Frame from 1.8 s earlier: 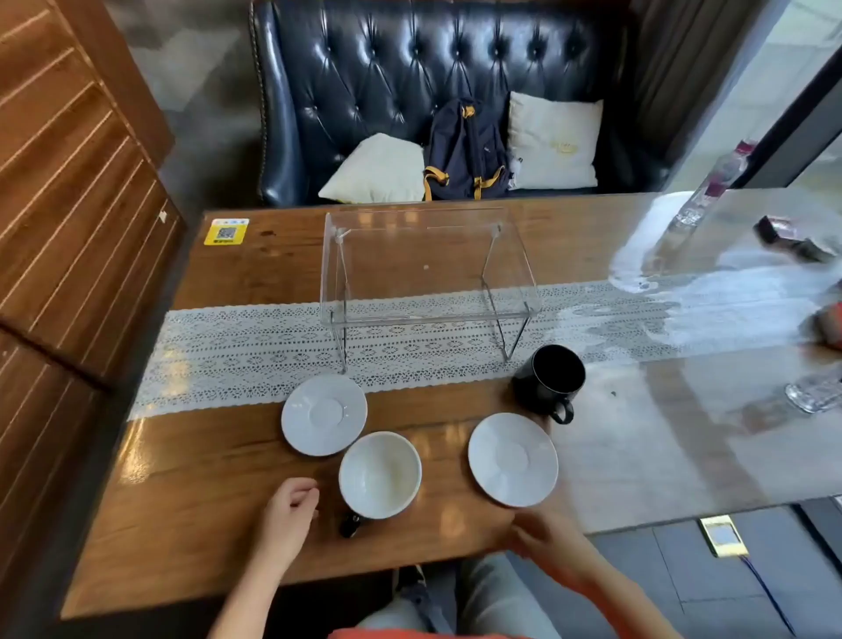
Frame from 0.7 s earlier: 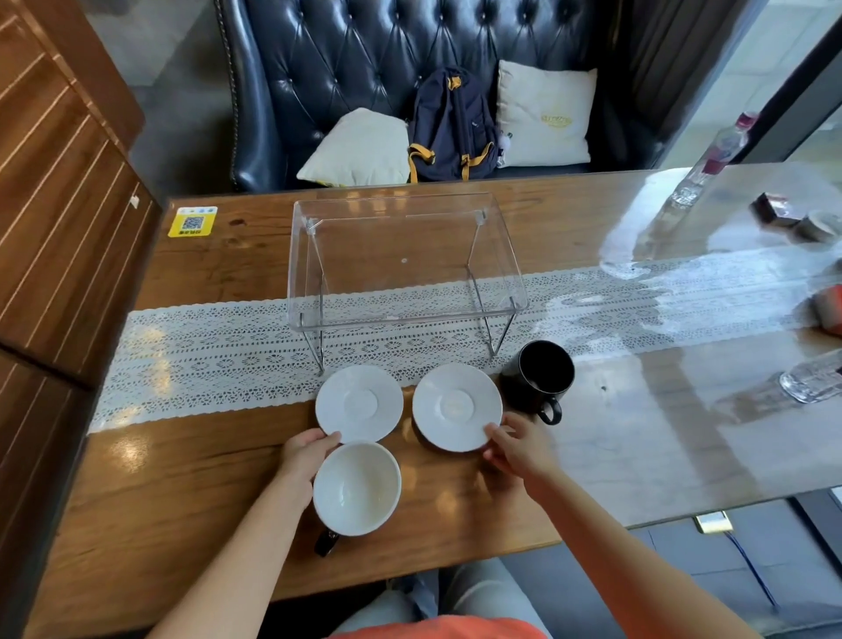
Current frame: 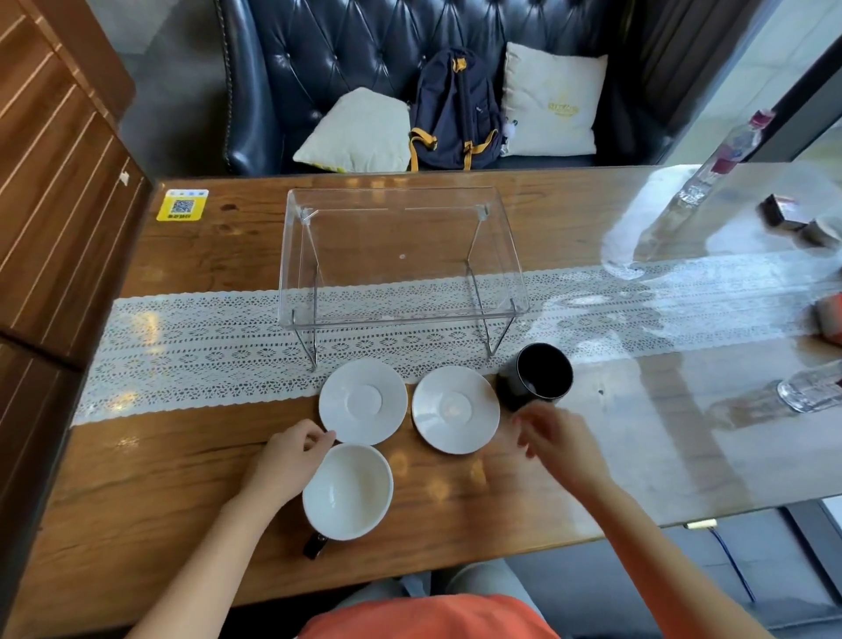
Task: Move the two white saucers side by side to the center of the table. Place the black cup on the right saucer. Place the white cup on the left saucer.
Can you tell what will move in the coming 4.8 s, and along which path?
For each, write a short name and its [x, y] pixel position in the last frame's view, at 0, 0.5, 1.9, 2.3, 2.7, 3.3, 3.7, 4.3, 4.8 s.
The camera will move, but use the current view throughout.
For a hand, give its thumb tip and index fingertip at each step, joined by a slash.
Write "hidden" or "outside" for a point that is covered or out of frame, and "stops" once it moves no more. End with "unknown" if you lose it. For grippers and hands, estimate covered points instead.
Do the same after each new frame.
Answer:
white saucer: [455, 410] [455, 410] [455, 410] [455, 410] [459, 410] [526, 397] [471, 262] [467, 273] [472, 275]
black mug: [537, 377] [539, 380] [464, 390] [468, 392] [465, 391] [526, 363] [475, 231] [470, 243] [479, 249]
white cup with black exterior: [347, 493] [351, 491] [364, 390] stops
left hand: [334, 431]/[326, 445] [361, 535]/[362, 438] [393, 435]/[359, 358] [449, 418]/[433, 403] [451, 403]/[418, 396] [519, 384]/[487, 355] [465, 236]/[435, 233] [478, 264]/[432, 286] [440, 283]/[423, 247]
right hand: [521, 427]/[515, 429] [521, 408]/[560, 351] [439, 406]/[483, 358] [502, 374]/[505, 377] [490, 385]/[489, 385] [548, 347]/[535, 342] [505, 216]/[493, 218] [492, 223]/[504, 255] [515, 257]/[509, 207]

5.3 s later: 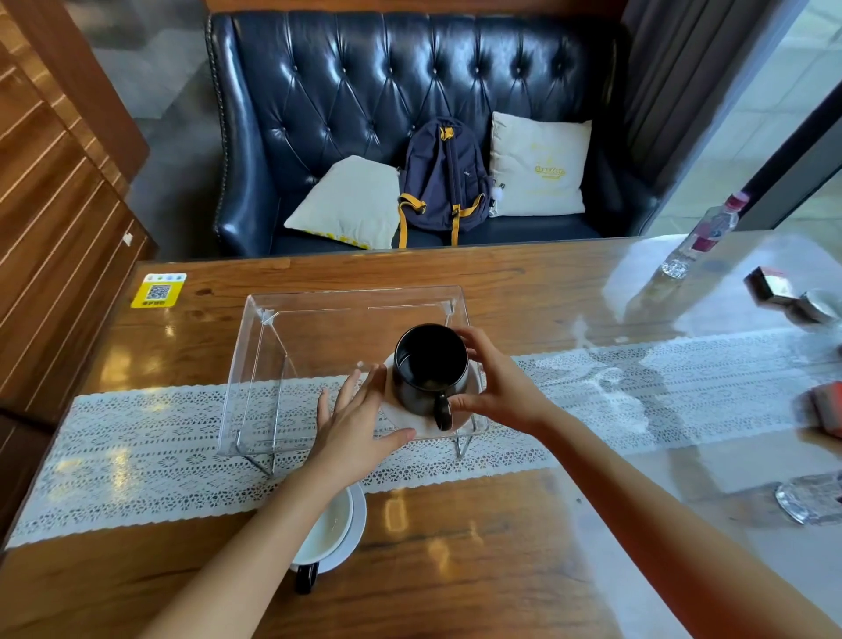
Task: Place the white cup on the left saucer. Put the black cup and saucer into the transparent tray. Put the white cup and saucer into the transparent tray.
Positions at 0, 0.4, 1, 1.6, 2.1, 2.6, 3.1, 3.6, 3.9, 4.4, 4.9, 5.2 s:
white saucer: [320, 522] [320, 522] [315, 531] [245, 517] [288, 407] [282, 402] [278, 406] [287, 365] [290, 342] stops
white cup with black exterior: [312, 519] [312, 519] [312, 516] [244, 489] [280, 385] [283, 379] [278, 384] [282, 343] [284, 319] stops
left hand: [417, 427]/[389, 367] [360, 422]/[344, 381] [288, 531]/[271, 498] [195, 504]/[174, 454] [250, 396]/[265, 387] [264, 471]/[252, 410] [254, 484]/[247, 421] [253, 413]/[256, 376] [260, 385]/[263, 355] [250, 390]/[255, 348] [373, 451]/[386, 407] [383, 443]/[400, 403]
right hand: [435, 411]/[446, 336] [490, 387]/[478, 347] [338, 511]/[345, 496] [301, 486]/[303, 453] [323, 361]/[323, 356] [304, 371]/[304, 353] [287, 444]/[315, 346] [277, 388]/[314, 311] [276, 360]/[316, 295] [282, 365]/[318, 297] [494, 404]/[473, 385] [472, 435]/[461, 422]

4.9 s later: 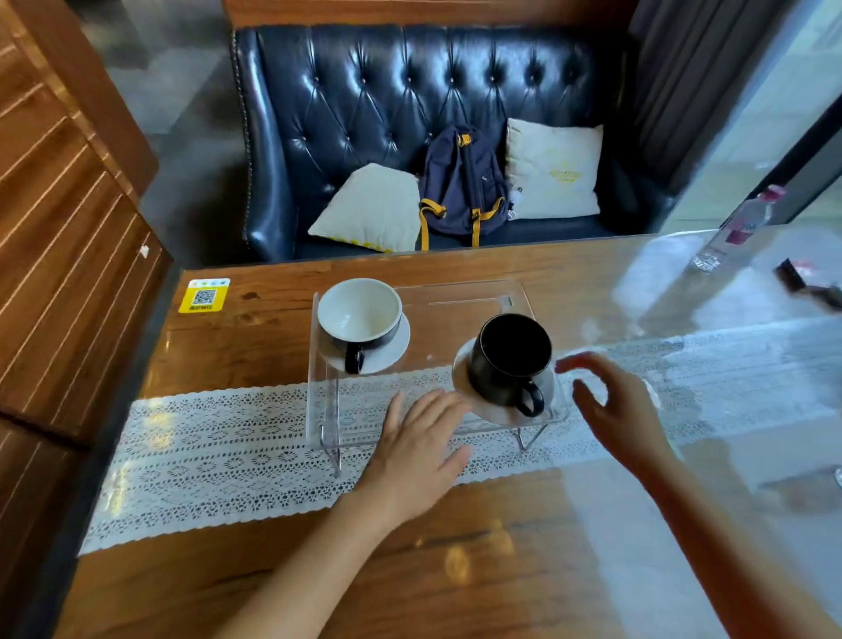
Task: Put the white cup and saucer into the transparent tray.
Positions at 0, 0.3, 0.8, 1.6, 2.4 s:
white saucer: [503, 379] [500, 374] [487, 329] stops
black mug: [509, 357] [508, 353] [493, 306] stops
left hand: [469, 437]/[473, 395] [471, 432]/[481, 392] [469, 381]/[465, 341] [468, 383]/[459, 336] [469, 383]/[457, 334]
right hand: [577, 390]/[556, 371] [552, 422]/[540, 409] [529, 380]/[518, 359] [489, 331]/[507, 271] [498, 336]/[516, 270]

